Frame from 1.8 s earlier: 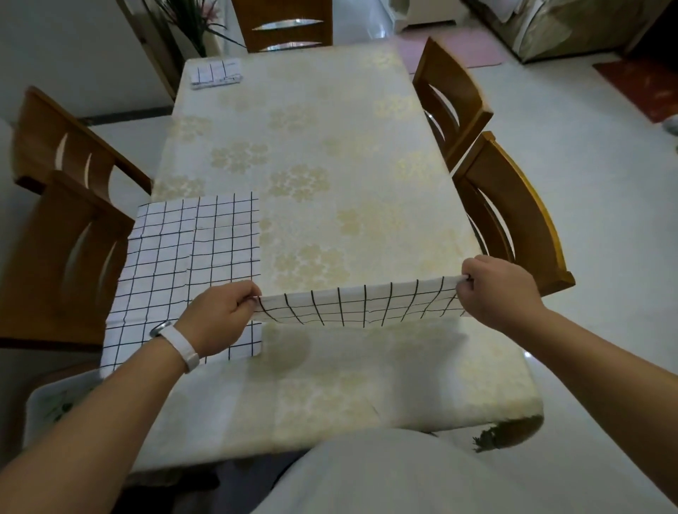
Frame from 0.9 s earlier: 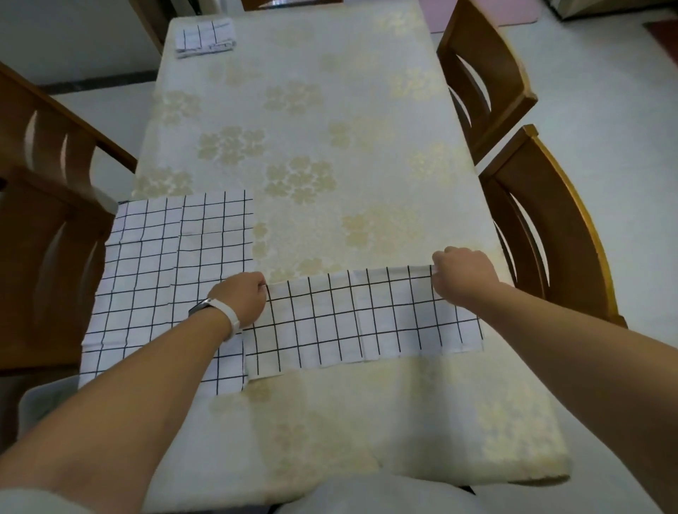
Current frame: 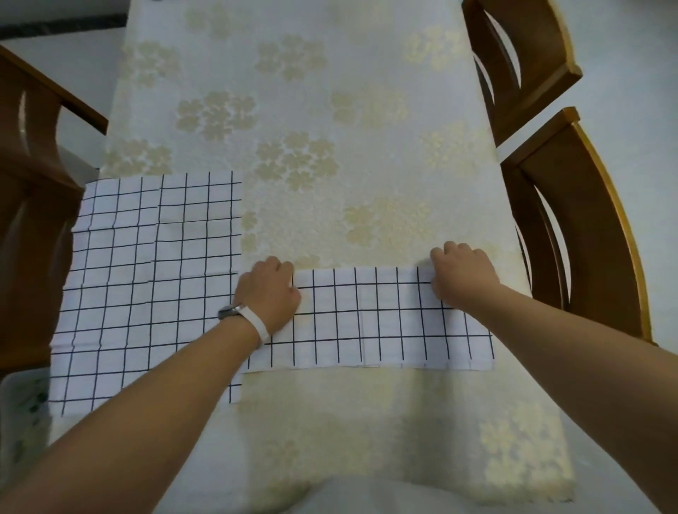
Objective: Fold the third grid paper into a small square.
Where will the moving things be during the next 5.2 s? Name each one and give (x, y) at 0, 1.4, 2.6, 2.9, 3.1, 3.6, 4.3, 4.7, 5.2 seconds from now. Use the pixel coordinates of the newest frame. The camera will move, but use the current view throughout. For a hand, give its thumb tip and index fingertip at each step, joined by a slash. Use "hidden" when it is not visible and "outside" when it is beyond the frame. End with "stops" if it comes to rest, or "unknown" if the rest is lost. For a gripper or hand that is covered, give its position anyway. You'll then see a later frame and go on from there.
white grid-patterned cloth sheet: (366, 318) (378, 342) (364, 379) (364, 372) (361, 349) (350, 321) (349, 324) (352, 325) (351, 331)
left hand: (293, 282)/(289, 275) (372, 345)/(374, 353) (277, 328)/(305, 320) (294, 308)/(311, 304) (299, 288)/(309, 291) (301, 262)/(307, 266) (364, 252)/(364, 254) (361, 254)/(362, 260) (355, 273)/(359, 257)
right hand: (443, 271)/(439, 262) (384, 310)/(358, 306) (397, 301)/(395, 309) (396, 301)/(391, 303) (389, 284)/(389, 280) (390, 257)/(382, 251) (386, 257)/(378, 255) (394, 255)/(390, 263) (394, 279)/(390, 263)

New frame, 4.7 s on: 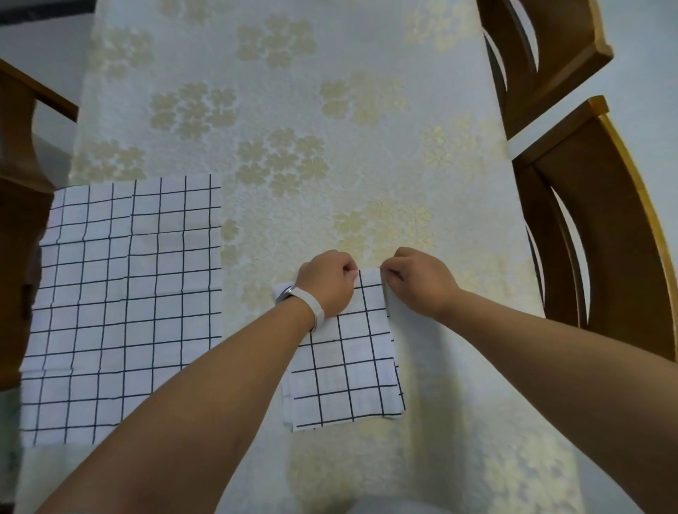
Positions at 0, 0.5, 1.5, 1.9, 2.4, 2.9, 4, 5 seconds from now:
white grid-patterned cloth sheet: (341, 350) (339, 358) (338, 352) (338, 350) (343, 348) (337, 368) (334, 390) (336, 393)
left hand: (351, 269)/(353, 277) (344, 292)/(349, 274) (290, 361)/(278, 339) (293, 346)/(280, 325) (306, 302)/(295, 270) (297, 315)/(298, 318) (283, 438)/(294, 413) (325, 415)/(327, 369)
right hand: (389, 270)/(384, 278) (388, 299)/(384, 280) (389, 353)/(382, 324) (376, 346)/(374, 323) (345, 303)/(332, 263) (361, 304)/(360, 304) (390, 434)/(379, 422) (353, 412)/(347, 360)

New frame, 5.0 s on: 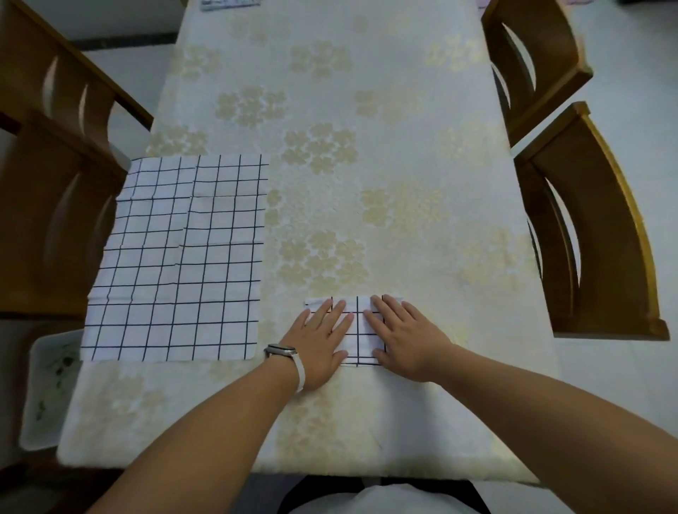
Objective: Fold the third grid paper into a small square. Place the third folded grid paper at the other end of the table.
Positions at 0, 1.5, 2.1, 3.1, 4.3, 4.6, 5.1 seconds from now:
white grid-patterned cloth sheet: (357, 331) (377, 345) (387, 346) (469, 372) outside outside outside
left hand: (347, 347)/(350, 310) (351, 349)/(334, 343) (362, 349)/(361, 356) (438, 360)/(438, 347) outside outside outside
right hand: (372, 346)/(368, 304) (419, 345)/(422, 339) (410, 336)/(412, 338) (501, 383)/(505, 385) outside outside outside

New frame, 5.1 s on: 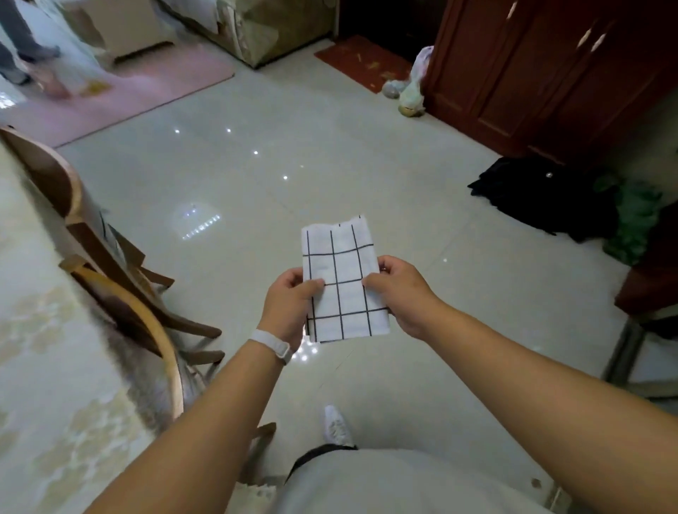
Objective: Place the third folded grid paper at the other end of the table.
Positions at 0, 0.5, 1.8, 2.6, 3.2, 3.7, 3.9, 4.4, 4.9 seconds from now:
white grid-patterned cloth sheet: (343, 280) (272, 221) (139, 99) (36, 49) outside outside outside outside outside
left hand: (320, 285)/(319, 277) (250, 230)/(249, 226) (125, 111)/(121, 106) (23, 61)/(18, 56) outside outside outside outside outside
right hand: (366, 283)/(358, 274) (293, 217)/(285, 211) (155, 91)/(144, 87) (50, 43)/(36, 37) outside outside outside outside outside

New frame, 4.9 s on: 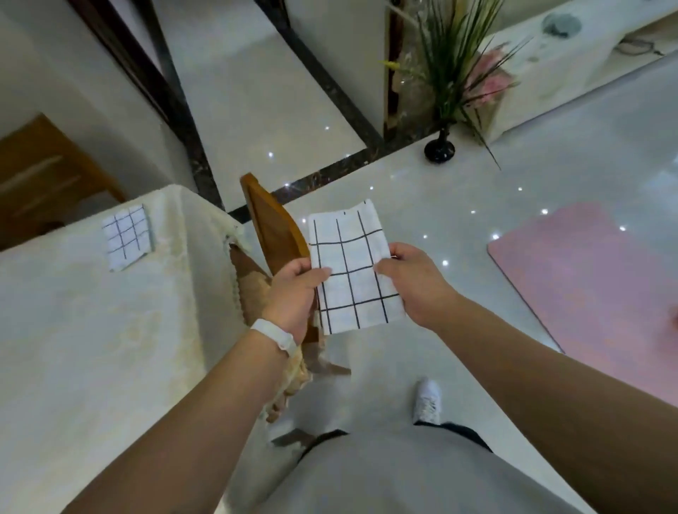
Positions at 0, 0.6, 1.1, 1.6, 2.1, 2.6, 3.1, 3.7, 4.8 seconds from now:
white grid-patterned cloth sheet: (354, 269) (370, 172) (312, 92) (254, 79) (200, 63) (153, 103) (98, 159) (113, 216) (119, 227)
left hand: (329, 270)/(329, 264) (349, 178)/(348, 174) (295, 99)/(295, 99) (239, 86)/(238, 90) (194, 82)/(191, 80) (153, 120)/(153, 126) (111, 178)/(111, 181) (132, 214)/(138, 217) (131, 225)/(143, 222)
right hand: (379, 270)/(370, 260) (390, 168)/(382, 160) (328, 83)/(320, 79) (266, 72)/(260, 71) (205, 52)/(197, 51) (153, 93)/(143, 97) (89, 147)/(90, 152) (84, 217)/(82, 232) (92, 234)/(96, 248)

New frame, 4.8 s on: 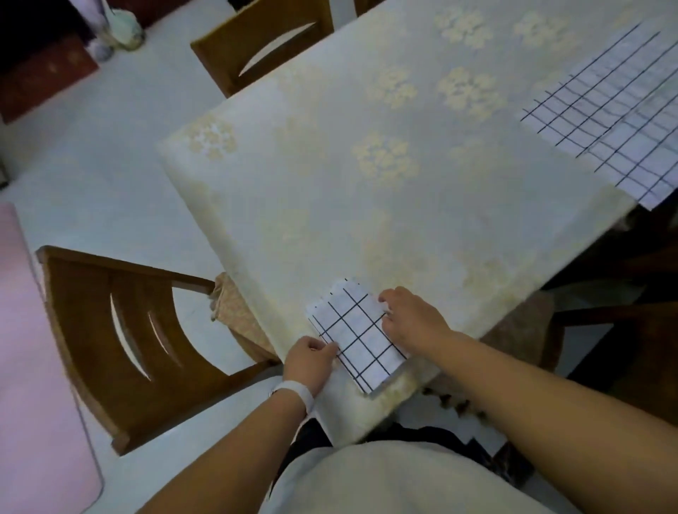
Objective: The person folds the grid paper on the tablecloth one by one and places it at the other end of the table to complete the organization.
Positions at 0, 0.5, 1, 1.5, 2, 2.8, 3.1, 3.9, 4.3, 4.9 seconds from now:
left hand: (336, 341)/(328, 351) (267, 343)/(262, 321) (70, 429)/(73, 404) outside outside outside outside outside (14, 26)/(29, 21) outside
right hand: (386, 313)/(380, 298) (310, 307)/(309, 294) (116, 387)/(126, 363) outside outside outside outside outside (48, 25)/(67, 25) outside

